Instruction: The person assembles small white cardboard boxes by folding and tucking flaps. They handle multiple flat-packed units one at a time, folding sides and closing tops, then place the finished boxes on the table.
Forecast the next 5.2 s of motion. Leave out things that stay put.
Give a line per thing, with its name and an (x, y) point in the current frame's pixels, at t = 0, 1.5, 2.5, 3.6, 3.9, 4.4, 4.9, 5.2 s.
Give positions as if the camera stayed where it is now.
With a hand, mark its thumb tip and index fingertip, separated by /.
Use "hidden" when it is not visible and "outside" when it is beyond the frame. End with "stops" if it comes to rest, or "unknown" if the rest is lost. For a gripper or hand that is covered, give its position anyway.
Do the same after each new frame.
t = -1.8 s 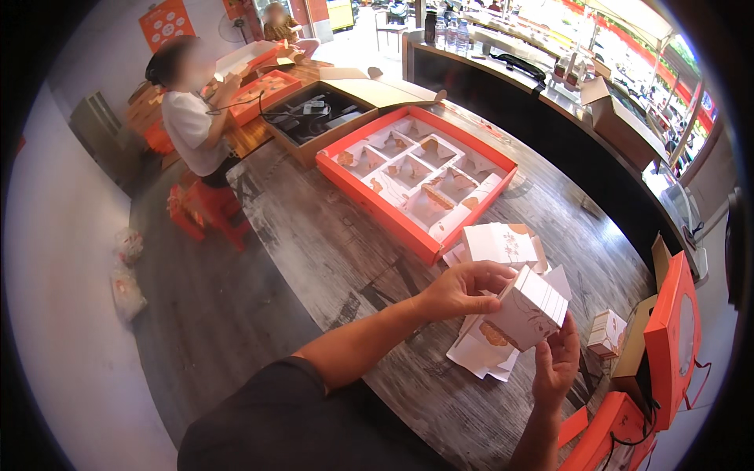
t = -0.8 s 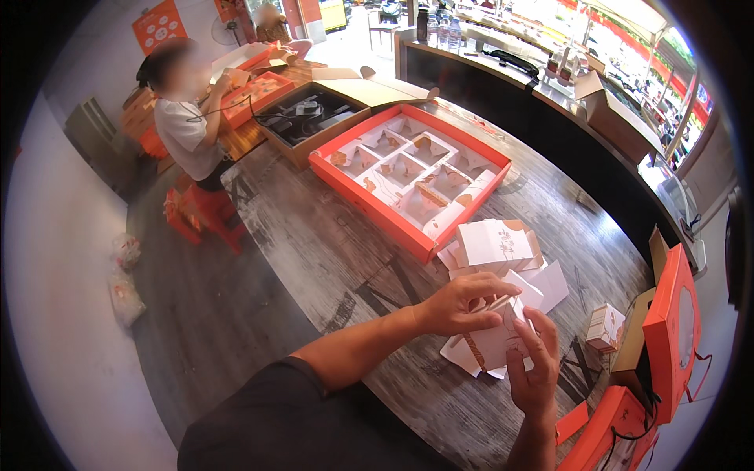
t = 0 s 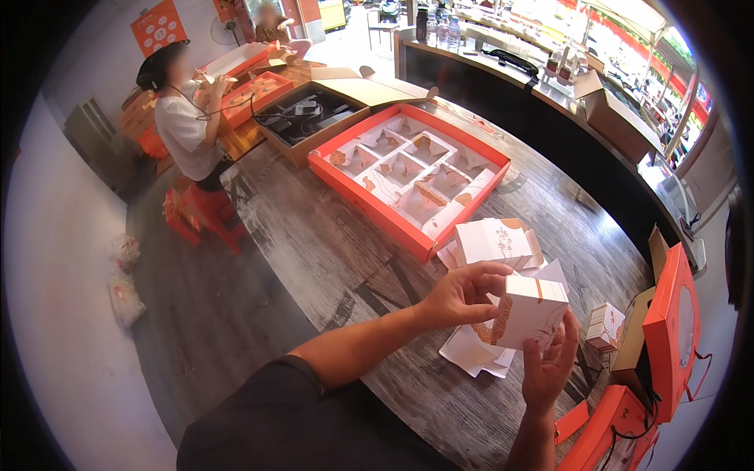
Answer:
small white cardboard box with gold stripes: (529, 313) (522, 316) (535, 316) (540, 316) (534, 313) (513, 317) (512, 321) (518, 320)
left hand: (496, 314)/(511, 271) (488, 313)/(515, 279) (490, 295)/(493, 266) (498, 318)/(516, 279) (494, 313)/(514, 288) (490, 325)/(504, 298) (484, 332)/(500, 309) (485, 327)/(502, 315)
right hand: (529, 342)/(564, 308) (523, 351)/(553, 327) (560, 353)/(580, 330) (564, 332)/(605, 306) (545, 324)/(587, 296) (525, 328)/(546, 301) (521, 332)/(543, 309) (580, 325)/(604, 307)

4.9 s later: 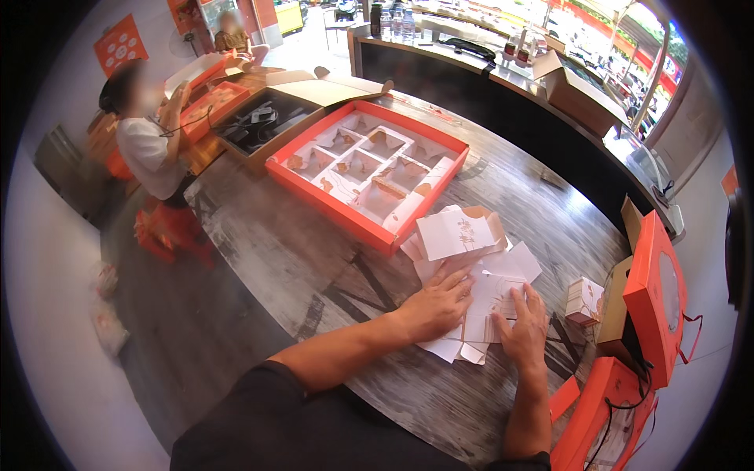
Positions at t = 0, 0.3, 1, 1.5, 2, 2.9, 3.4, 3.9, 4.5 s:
small white cardboard box with orange pattern: (584, 301) (584, 301) (583, 291) (492, 296) (483, 295) (488, 304) (506, 295) (531, 300) (526, 297)
left hand: (459, 320)/(473, 295) (459, 314)/(475, 301) (460, 344)/(481, 302) (468, 333)/(474, 299) (466, 308)/(475, 260) (463, 316)/(473, 276) (463, 317)/(474, 270) (454, 318)/(467, 270) (455, 316)/(465, 272)
right hand: (498, 316)/(517, 290) (557, 302)/(580, 282) (581, 304)/(603, 288) (507, 328)/(534, 280) (500, 332)/(538, 292) (511, 333)/(538, 298) (509, 341)/(532, 302) (502, 340)/(523, 301) (503, 330)/(511, 324)

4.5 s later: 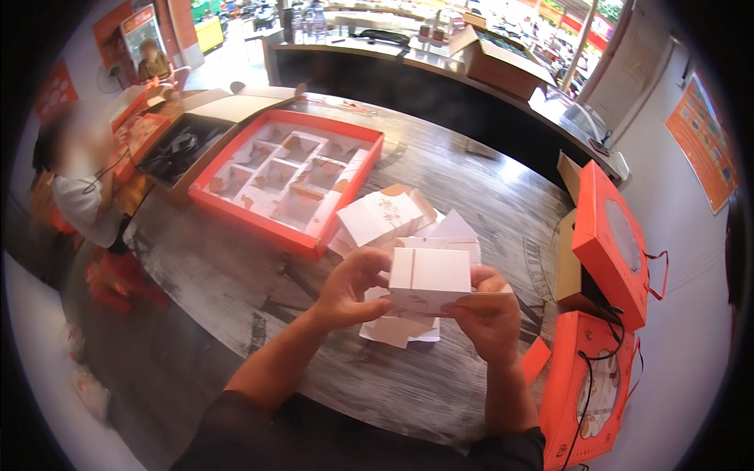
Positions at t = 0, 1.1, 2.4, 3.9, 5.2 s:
small white cardboard box with orange pattern: (430, 280) (434, 279) (439, 281) (436, 296) (418, 277)
left hand: (389, 307)/(391, 261) (395, 301)/(396, 247) (395, 285)/(379, 231) (366, 321)/(407, 283) (399, 293)/(393, 243)
right hand: (445, 311)/(451, 304) (448, 315)/(466, 296) (475, 304)/(484, 283) (456, 306)/(484, 259) (433, 291)/(460, 256)

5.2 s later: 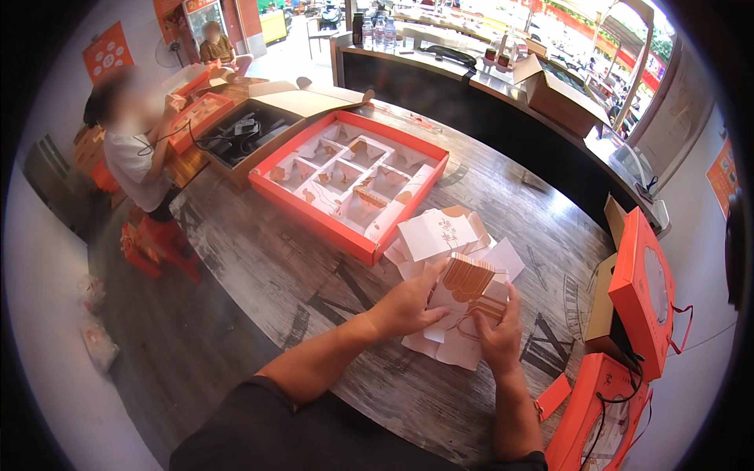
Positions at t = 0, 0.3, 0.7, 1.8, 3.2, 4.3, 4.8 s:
small white cardboard box with orange pattern: (464, 297) (461, 303) (461, 306) (460, 306) (470, 302) (469, 299) (442, 298)
left hand: (443, 309)/(446, 261) (441, 311)/(446, 264) (439, 315)/(451, 303) (444, 338)/(458, 297) (450, 326)/(459, 269) (445, 351)/(461, 266) (417, 291)/(457, 260)
right hand: (475, 312)/(506, 283) (471, 317)/(499, 285) (470, 318)/(488, 296) (474, 315)/(482, 302) (502, 312)/(506, 305) (464, 345)/(508, 303) (462, 340)/(507, 293)

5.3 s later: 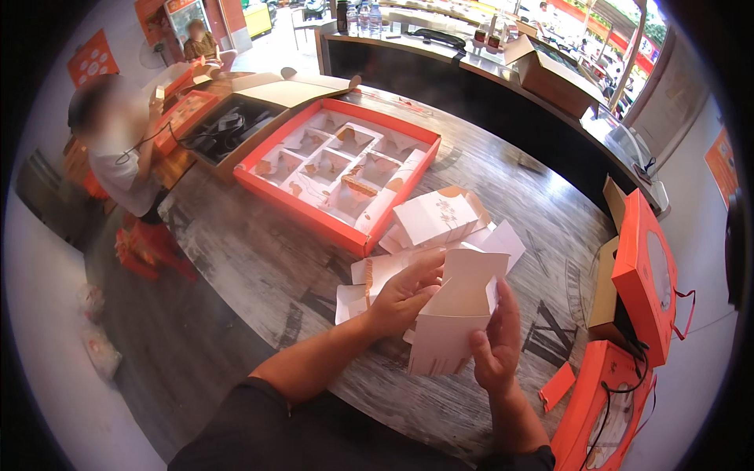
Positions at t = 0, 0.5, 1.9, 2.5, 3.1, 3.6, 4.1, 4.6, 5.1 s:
small white cardboard box with orange pattern: (454, 318) (460, 313) (444, 324) (446, 329) (444, 330) (440, 333) (443, 340) (442, 350) (478, 342)
left hand: (439, 287)/(450, 244) (443, 315)/(452, 268) (432, 291)/(449, 272) (441, 309)/(454, 281) (444, 305)/(452, 287) (445, 308)/(452, 298) (449, 306)/(460, 304) (447, 316)/(463, 306) (453, 370)/(479, 292)
right hand: (474, 332)/(504, 281) (479, 327)/(499, 283) (455, 332)/(485, 302) (475, 326)/(479, 317) (468, 329)/(477, 318) (455, 333)/(473, 317) (467, 332)/(470, 316) (474, 330)/(477, 318) (515, 300)/(496, 296)

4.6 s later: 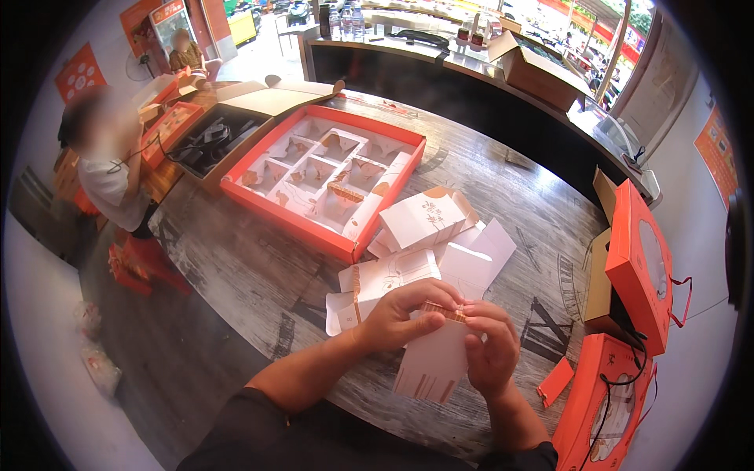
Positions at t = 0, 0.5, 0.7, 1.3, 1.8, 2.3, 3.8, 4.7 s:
small white cardboard box with orange pattern: (435, 353) (472, 344) (470, 337) (464, 295) (452, 287) (460, 271) (444, 303) (440, 303)
left hand: (439, 320)/(454, 309) (447, 373)/(469, 294) (441, 347)/(459, 282) (435, 318)/(442, 273) (432, 316)/(441, 267) (436, 288)/(437, 253) (427, 293)/(430, 258) (430, 289)/(438, 268)
right hand: (467, 332)/(469, 320) (507, 300)/(488, 297) (514, 304)/(487, 292) (470, 329)/(484, 283) (460, 317)/(480, 281) (464, 300)/(483, 271) (468, 308)/(476, 280) (466, 306)/(474, 283)

